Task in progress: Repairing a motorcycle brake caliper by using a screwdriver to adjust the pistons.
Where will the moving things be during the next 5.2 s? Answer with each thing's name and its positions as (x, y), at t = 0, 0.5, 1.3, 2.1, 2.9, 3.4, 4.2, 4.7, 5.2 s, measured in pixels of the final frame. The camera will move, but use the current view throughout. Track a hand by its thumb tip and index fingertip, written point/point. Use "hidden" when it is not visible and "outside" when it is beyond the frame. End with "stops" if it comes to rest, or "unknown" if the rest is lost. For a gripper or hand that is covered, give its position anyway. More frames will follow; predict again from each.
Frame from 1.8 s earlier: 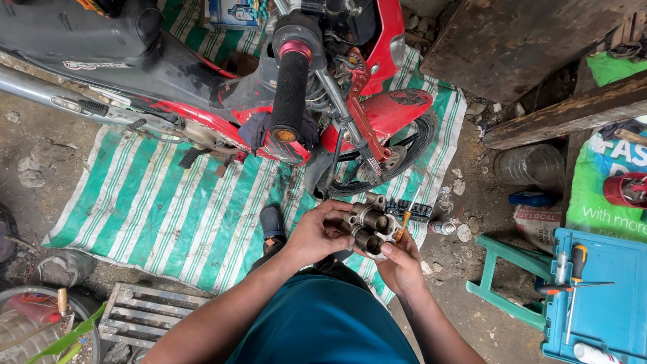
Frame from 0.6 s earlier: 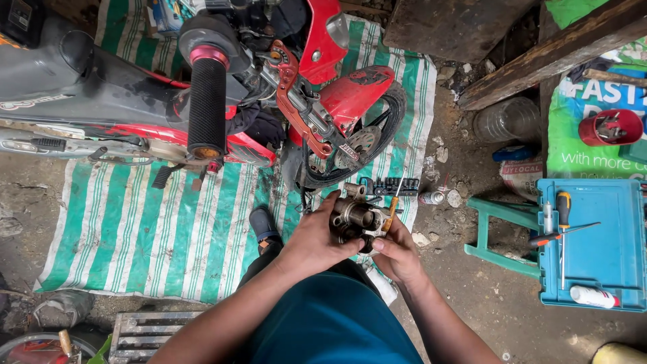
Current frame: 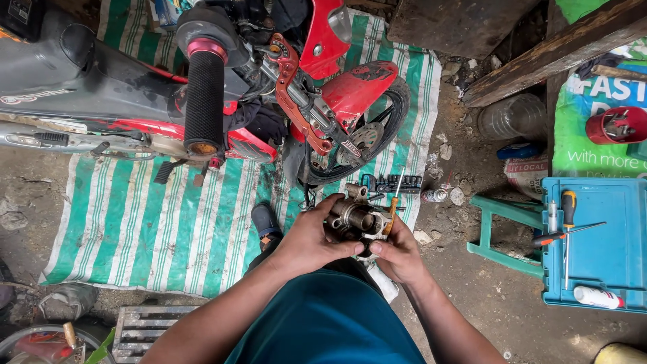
silver twin-piston brake caliper: (361, 222) (359, 220) (353, 223) (356, 230) (363, 206) (359, 186) (353, 186) (392, 160) (402, 156)
small orange-handled hooked screwdriver: (393, 206) (386, 205) (384, 207) (385, 210) (403, 197) (401, 179) (392, 180) (430, 149) hidden
red brake lever: (290, 101) (290, 101) (290, 101) (290, 101) (278, 89) (225, 74) (257, 79) (262, 78) (264, 80)
left hand: (358, 250)/(345, 199) (357, 246)/(343, 196) (352, 244)/(341, 198) (346, 229)/(339, 203) (163, 74)/(280, 96) (187, 75)/(235, 77) (157, 60)/(261, 84) (159, 55)/(267, 78) (168, 63)/(267, 83)
right hand: (367, 251)/(368, 216) (358, 249)/(362, 211) (349, 253)/(360, 217) (350, 254)/(366, 221) (380, 238)/(389, 209) (368, 213)/(388, 193) (364, 214)/(379, 193) (429, 168)/(410, 156) (444, 161)/(421, 144)

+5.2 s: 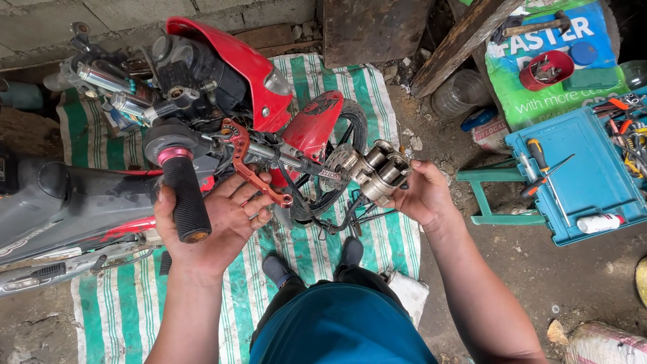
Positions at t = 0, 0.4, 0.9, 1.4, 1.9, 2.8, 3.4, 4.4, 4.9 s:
silver twin-piston brake caliper: (380, 174) (382, 174) (382, 175) (379, 176) (373, 197) (364, 208) (364, 210) (367, 214) (368, 215)
small orange-handled hooked screwdriver: hidden hidden hidden hidden (400, 171) (393, 180) (394, 182) (397, 187) (398, 188)
red brake lever: (247, 171) (248, 170) (209, 175) (219, 175) (243, 170) (229, 174) (248, 173) stops
left hand: (164, 191)/(248, 171) (167, 190)/(251, 169) (171, 188)/(217, 173) (163, 191)/(224, 173) (162, 190)/(247, 170) (158, 191)/(232, 173) (155, 193)/(251, 172) (152, 197)/(245, 173) (154, 194)/(241, 174)
right hand: (417, 165)/(391, 157) (417, 166)/(402, 162) (420, 167)/(401, 166) (418, 168)/(398, 167) (408, 195)/(382, 181) (396, 208)/(392, 194) (393, 209)/(390, 195) (401, 221)/(388, 198) (397, 224)/(389, 200)

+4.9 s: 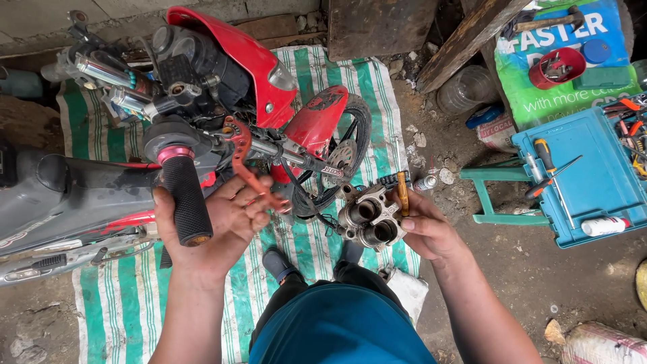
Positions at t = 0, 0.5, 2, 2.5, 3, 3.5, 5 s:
silver twin-piston brake caliper: (372, 217) (374, 215) (382, 246) (401, 235) (410, 240) (393, 215) (396, 190)
small orange-handled hooked screwdriver: (403, 191) (406, 189) (413, 214) (425, 197) (427, 200) (417, 180) (456, 218)
red brake lever: (245, 172) (228, 174) (262, 187) stops
left hand: (152, 192)/(243, 172) (160, 193)/(235, 178) (360, 263)/(350, 233) (406, 271)/(375, 214) (391, 261)/(381, 213) (383, 248)/(387, 178) (390, 212)/(382, 165)
right hand: (401, 228)/(394, 202) (409, 225)/(394, 198) (416, 261)/(412, 234) (430, 247)/(425, 221) (440, 243)/(429, 217) (423, 217)/(413, 197) (439, 223)/(436, 231)

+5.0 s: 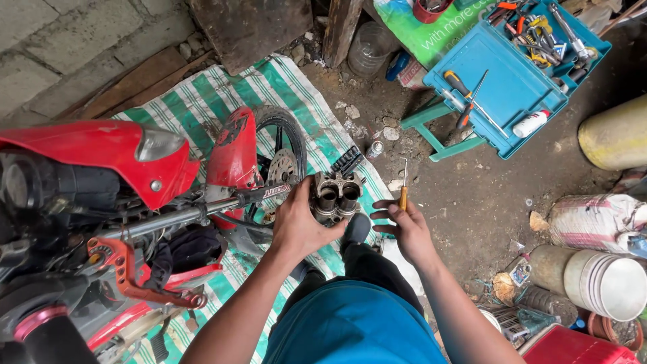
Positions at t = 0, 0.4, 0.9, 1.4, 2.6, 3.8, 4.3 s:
silver twin-piston brake caliper: (337, 197) (328, 188) (287, 213) (308, 207) (319, 212) (305, 196) (287, 192)
small orange-handled hooked screwdriver: (404, 192) (411, 202) (426, 189) (334, 183) (358, 214) (374, 184) (347, 206)
left hand: (341, 222)/(312, 179) (337, 210)/(309, 177) (303, 225)/(267, 202) (330, 227)/(284, 198) (333, 231)/(290, 199) (315, 221)/(292, 186) (297, 210)/(282, 202)
right hand: (391, 205)/(393, 213) (402, 209)/(399, 216) (423, 197)/(419, 200) (327, 184)/(320, 186) (378, 226)/(359, 211) (382, 201)/(374, 199) (355, 210)/(344, 216)

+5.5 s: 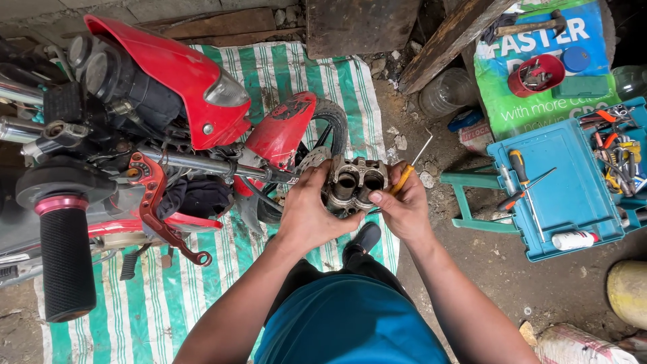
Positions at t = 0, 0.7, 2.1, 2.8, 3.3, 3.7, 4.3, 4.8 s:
silver twin-piston brake caliper: (357, 185) (353, 195) (324, 181) (318, 183) (321, 184) (323, 184) (348, 197) (367, 208)
small orange-handled hooked screwdriver: (407, 172) (401, 182) (371, 177) (365, 179) (367, 179) (368, 178) (393, 191) (412, 200)
red brake lever: (156, 219) (156, 219) (122, 192) (113, 199) (82, 209) (121, 200) (136, 200) (136, 200)
left hand: (361, 216)/(333, 164) (354, 226)/(332, 168) outside/(142, 207) (16, 248)/(129, 208) (25, 255)/(103, 216) outside/(158, 208) (272, 247)/(266, 214) (347, 240)/(355, 183)
right hand: (363, 194)/(393, 182) (355, 222)/(386, 195) (334, 204)/(356, 192) (328, 204)/(349, 192) (332, 206)/(353, 193) (333, 204)/(354, 190) (360, 214)/(376, 198) (378, 230)/(397, 211)

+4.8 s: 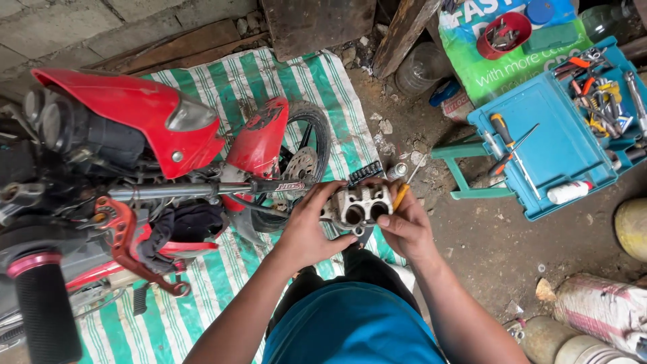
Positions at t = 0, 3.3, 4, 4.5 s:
silver twin-piston brake caliper: (363, 205) hidden (323, 245) (336, 236)
small orange-handled hooked screwdriver: (405, 188) hidden (524, 179) (524, 179)
green-handled pliers: hidden (568, 159) (458, 239) (460, 226)
right hand: (379, 226)/(394, 203) (557, 172)/(549, 160) (446, 247)/(452, 243) (461, 231)/(474, 220)

